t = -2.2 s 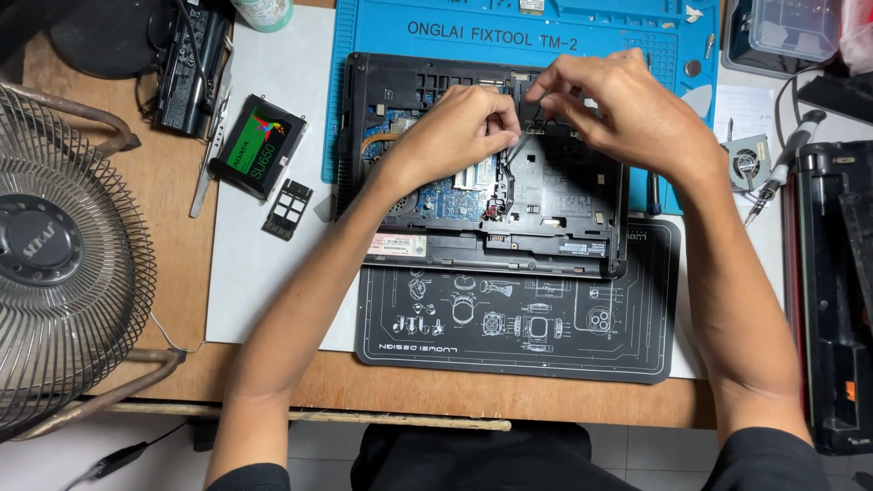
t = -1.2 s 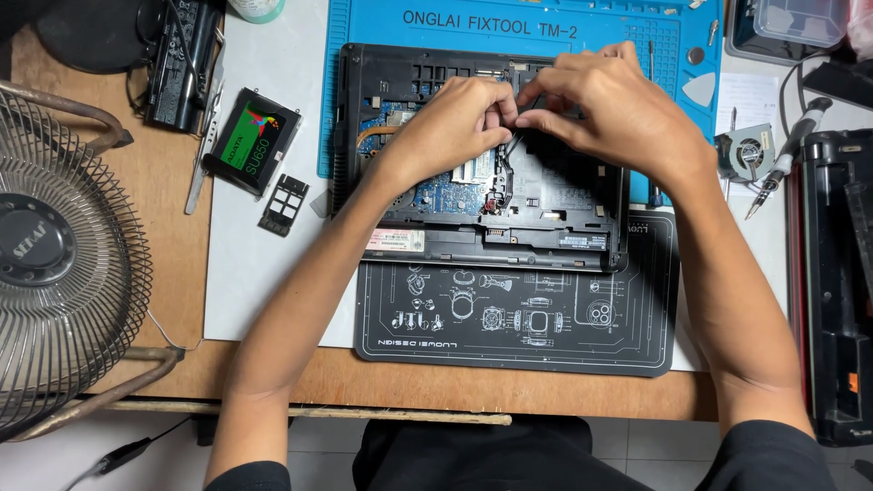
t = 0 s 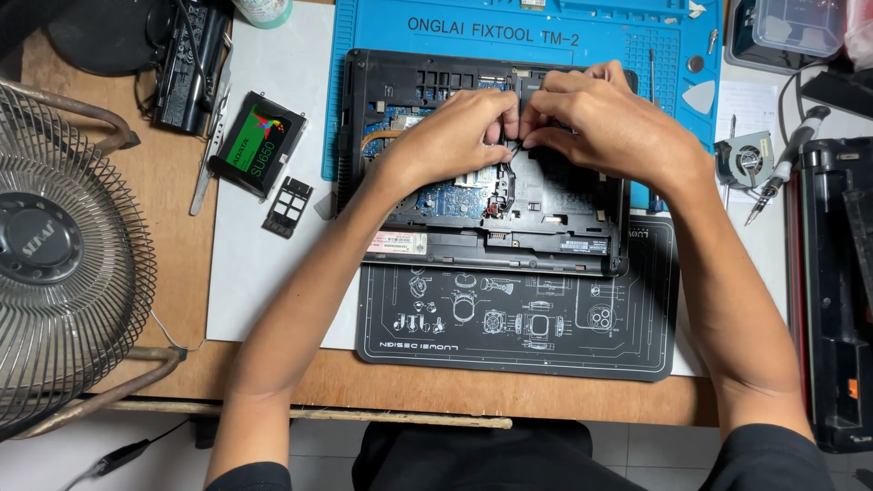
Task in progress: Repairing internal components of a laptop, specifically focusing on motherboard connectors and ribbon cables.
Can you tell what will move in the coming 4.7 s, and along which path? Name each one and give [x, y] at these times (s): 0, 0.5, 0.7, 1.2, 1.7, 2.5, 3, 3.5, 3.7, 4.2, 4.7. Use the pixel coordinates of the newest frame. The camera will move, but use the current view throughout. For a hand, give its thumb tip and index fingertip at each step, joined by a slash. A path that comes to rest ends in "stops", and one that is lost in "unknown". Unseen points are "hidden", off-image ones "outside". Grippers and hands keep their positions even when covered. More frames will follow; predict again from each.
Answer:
left hand: [511, 159]/[506, 143] [512, 161]/[504, 143] [509, 159]/[503, 140] [499, 124]/[512, 103] [476, 156]/[485, 166] [462, 164]/[496, 163] [474, 155]/[499, 159] [460, 160]/[500, 163] [454, 163]/[499, 163] [458, 161]/[508, 161] [462, 157]/[499, 168]
right hand: [537, 143]/[539, 139] [531, 149]/[536, 146] [528, 149]/[536, 146] [530, 148]/[533, 149] [525, 157]/[532, 153] [521, 157]/[535, 157] [502, 149]/[515, 143] [523, 152]/[521, 125] [525, 151]/[524, 142] [524, 152]/[521, 142] [516, 158]/[520, 153]

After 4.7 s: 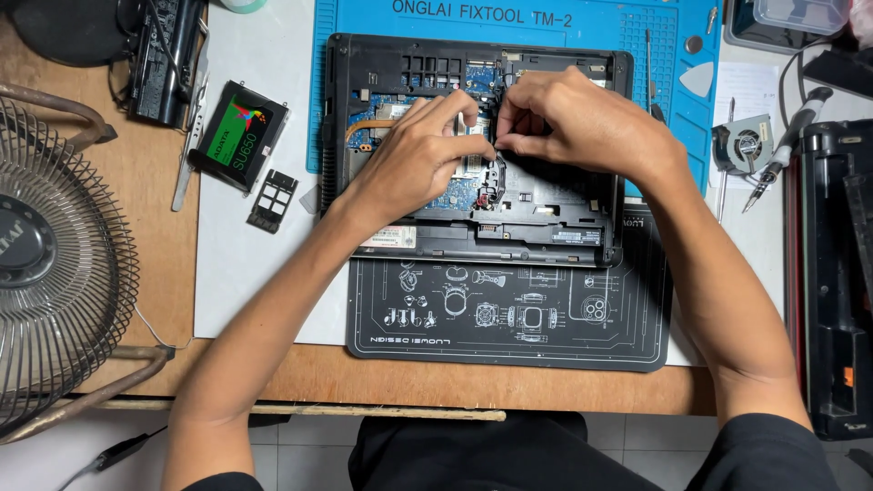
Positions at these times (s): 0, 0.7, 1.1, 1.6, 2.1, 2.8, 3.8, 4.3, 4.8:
right hand: [505, 147]/[509, 141] [506, 146]/[511, 142] [510, 142]/[516, 138] [505, 142]/[507, 130] [510, 125]/[507, 119] [509, 127]/[508, 122] [506, 131]/[510, 119] [505, 147]/[510, 119] [501, 154]/[503, 123]

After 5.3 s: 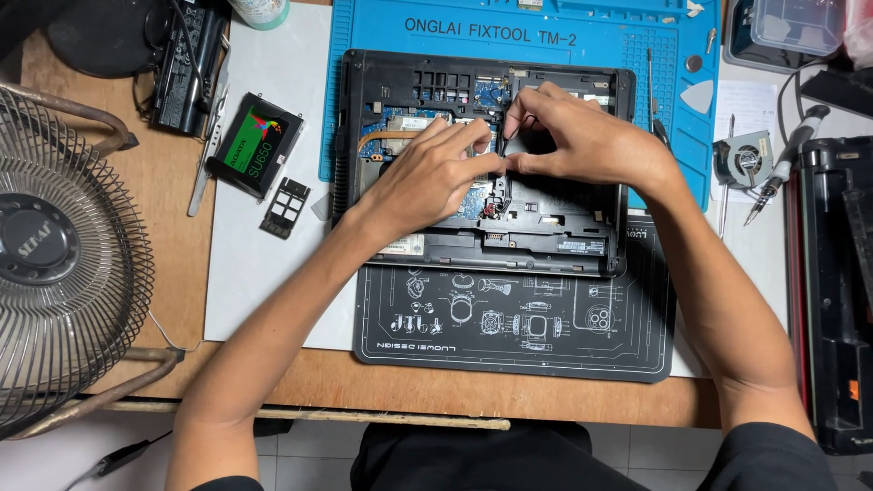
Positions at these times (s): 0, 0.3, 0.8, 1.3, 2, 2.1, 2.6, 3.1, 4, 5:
black pry tool: [664, 139] [664, 139] [664, 139] [664, 139] [664, 139] [664, 139] [664, 139] [696, 184] [561, 200] [549, 192]
right hand: [510, 164]/[514, 136] [509, 168]/[512, 139] [508, 167]/[510, 138] [511, 170]/[511, 142] [512, 170]/[514, 116] [512, 170]/[516, 113] [678, 142]/[668, 139] [681, 183]/[686, 159] [548, 185]/[565, 180] [545, 176]/[564, 174]

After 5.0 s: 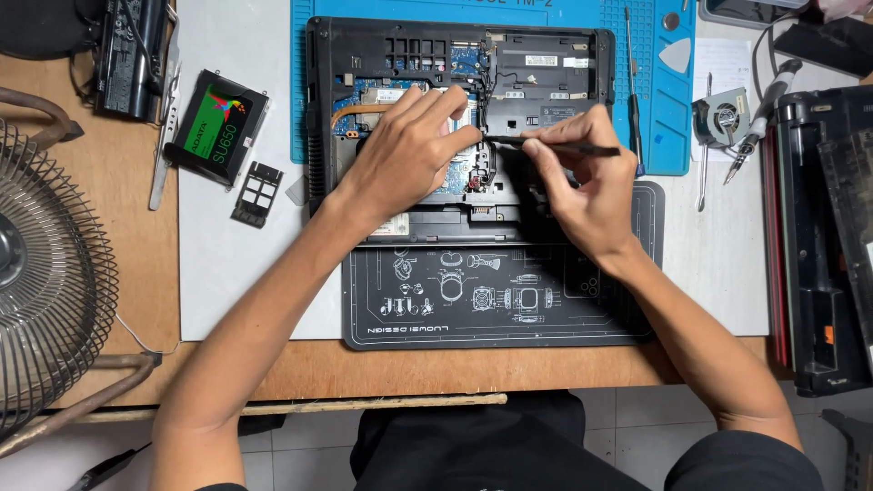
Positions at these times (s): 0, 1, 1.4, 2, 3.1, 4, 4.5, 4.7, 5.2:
black pry tool: [554, 145] [534, 149] [544, 166] [557, 160] [549, 169] [553, 158] stops
left hand: [446, 130]/[470, 136] [441, 127]/[467, 134] [435, 133]/[472, 136] [462, 130]/[468, 137] [432, 134]/[476, 135] [429, 123]/[480, 146] [432, 123]/[483, 143] [439, 125]/[482, 145] [433, 125]/[488, 139]
right hand: [529, 145]/[548, 141] [521, 158]/[524, 149] [523, 173]/[530, 168] [539, 162]/[553, 166] [536, 176]/[533, 175] [526, 160]/[539, 163] stops

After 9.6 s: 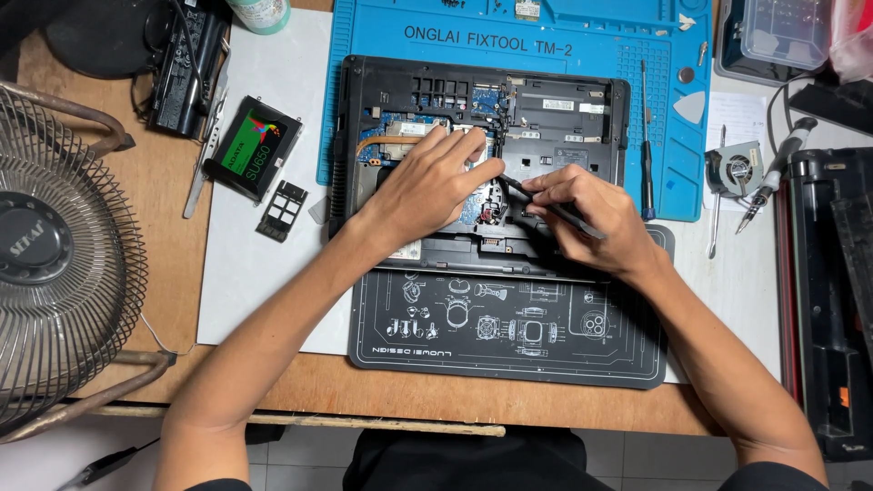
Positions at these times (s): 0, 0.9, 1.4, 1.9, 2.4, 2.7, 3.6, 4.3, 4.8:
black pry tool: [552, 207] [554, 209] [552, 208] [552, 211] [561, 165] [557, 193] stops
right hand: [529, 201]/[538, 203] [529, 201]/[537, 203] [529, 201]/[537, 203] [529, 203]/[533, 202] [560, 173]/[582, 116] [558, 190]/[556, 140] [555, 196]/[547, 185] [541, 122]/[541, 111] [527, 116]/[510, 92]

